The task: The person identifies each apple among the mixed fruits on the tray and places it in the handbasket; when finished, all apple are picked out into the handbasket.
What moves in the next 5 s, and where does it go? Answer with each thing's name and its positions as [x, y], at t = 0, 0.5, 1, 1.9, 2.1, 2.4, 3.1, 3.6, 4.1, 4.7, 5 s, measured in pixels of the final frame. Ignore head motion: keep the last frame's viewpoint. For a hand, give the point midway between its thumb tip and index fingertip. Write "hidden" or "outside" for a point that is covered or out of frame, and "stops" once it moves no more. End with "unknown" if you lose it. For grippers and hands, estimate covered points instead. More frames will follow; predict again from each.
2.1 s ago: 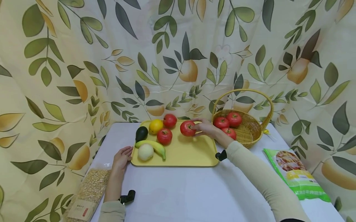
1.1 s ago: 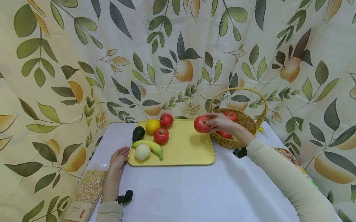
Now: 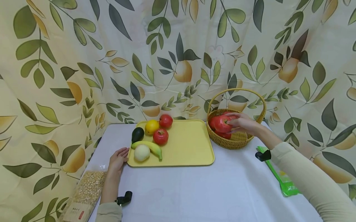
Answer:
red apple: [223, 124] [233, 126] [239, 130] [239, 132] [238, 133] [234, 136] stops
right hand: [232, 119] [241, 120] [247, 123] [247, 126] [246, 127] [242, 130] [239, 131] [240, 128] [233, 118] [212, 117] [200, 119]

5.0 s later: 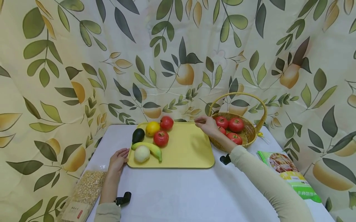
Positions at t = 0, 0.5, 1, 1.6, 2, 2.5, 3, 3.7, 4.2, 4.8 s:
red apple: [161, 139] [161, 139] [161, 139] [160, 139] [161, 139] [166, 136] [181, 133] [211, 130] [227, 128] [236, 127]
right hand: [201, 122] [184, 126] [173, 130] [168, 134] [170, 133] [173, 131] [188, 128] [219, 124] [235, 122] [244, 121]

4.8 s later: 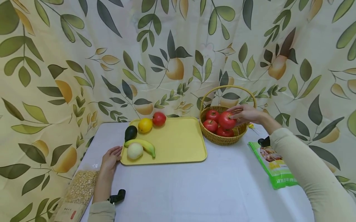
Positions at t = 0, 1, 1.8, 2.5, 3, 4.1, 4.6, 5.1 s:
red apple: [228, 120] [234, 121] [236, 123] stops
right hand: [235, 115] [241, 115] [242, 117] [241, 118] [238, 113] [215, 113] [204, 113] [193, 114]

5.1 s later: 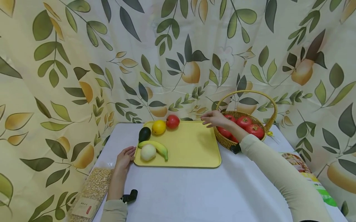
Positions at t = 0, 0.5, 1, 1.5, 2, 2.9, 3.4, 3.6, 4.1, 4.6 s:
red apple: [172, 121] [172, 121] [172, 121] [172, 121] [172, 122] [172, 123] [173, 124] [174, 126] [179, 126] [187, 124]
right hand: [207, 118] [196, 118] [191, 116] [186, 116] [181, 117] [180, 119] [180, 119] [182, 121] [186, 122] [196, 119]

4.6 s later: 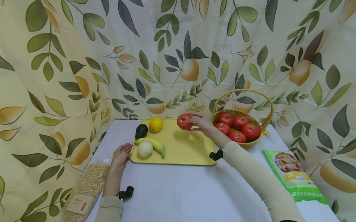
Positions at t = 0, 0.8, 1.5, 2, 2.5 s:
red apple: [185, 121] [204, 120] [219, 119] [229, 118] [233, 121]
right hand: [194, 117] [213, 115] [229, 114] [239, 113] [242, 116]

